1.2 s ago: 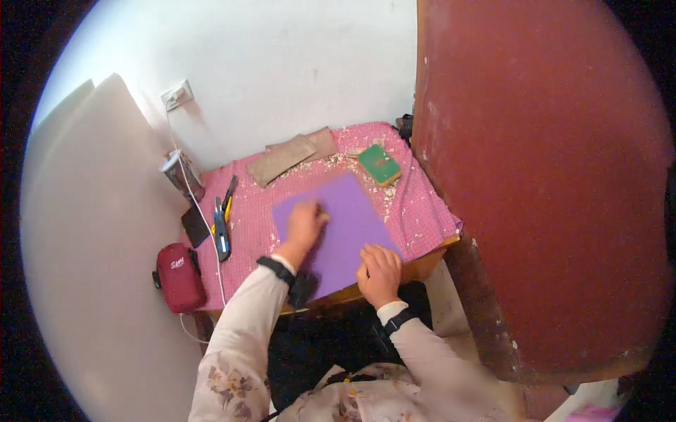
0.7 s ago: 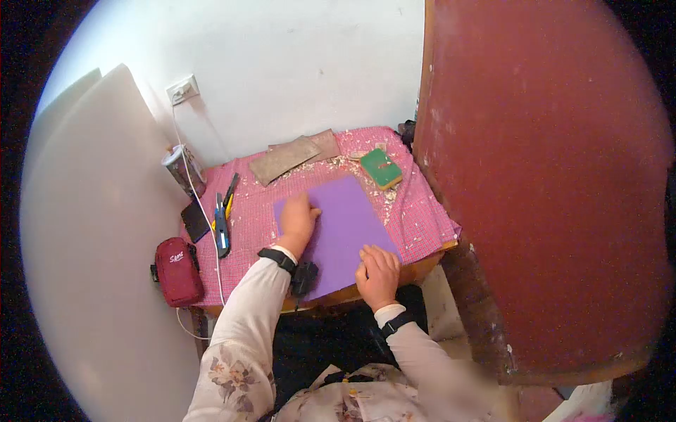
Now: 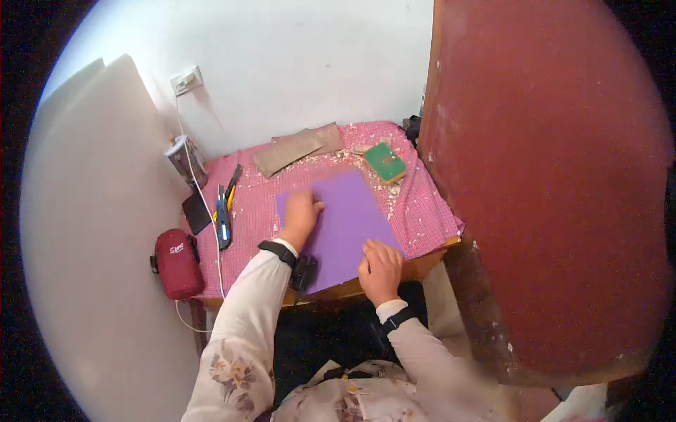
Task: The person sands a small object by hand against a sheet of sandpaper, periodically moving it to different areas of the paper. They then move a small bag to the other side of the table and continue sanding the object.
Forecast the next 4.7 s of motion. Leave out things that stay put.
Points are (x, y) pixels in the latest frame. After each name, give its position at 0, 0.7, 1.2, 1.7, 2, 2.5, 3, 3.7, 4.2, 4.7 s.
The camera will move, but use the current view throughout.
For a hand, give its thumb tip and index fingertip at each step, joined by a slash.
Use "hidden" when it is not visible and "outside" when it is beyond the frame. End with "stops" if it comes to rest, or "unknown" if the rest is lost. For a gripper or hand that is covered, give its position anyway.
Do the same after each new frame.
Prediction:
small brown wooden piece: (335, 211) (331, 207) (336, 211) (341, 215) (344, 217) (350, 221) (335, 209) (343, 214) (330, 201) (319, 189)
left hand: (332, 216)/(326, 206) (336, 216)/(330, 207) (325, 209)/(318, 200) (346, 223)/(338, 214) (332, 208)/(324, 198) (348, 223)/(341, 215) (344, 220)/(339, 211) (344, 223)/(339, 211) (330, 210)/(324, 202) (330, 191)/(322, 178)

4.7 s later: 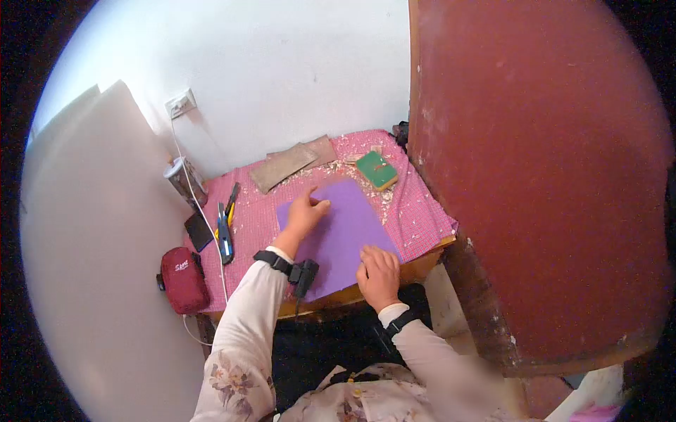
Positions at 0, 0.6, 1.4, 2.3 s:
small brown wooden piece: (314, 200) (319, 226) (321, 215) (319, 203)
left hand: (324, 202)/(316, 189) (314, 231)/(314, 216) (319, 226)/(324, 208) (321, 210)/(317, 199)
right hand: (362, 264)/(363, 253) (362, 266)/(365, 255) (361, 248)/(366, 232) (361, 247)/(366, 232)

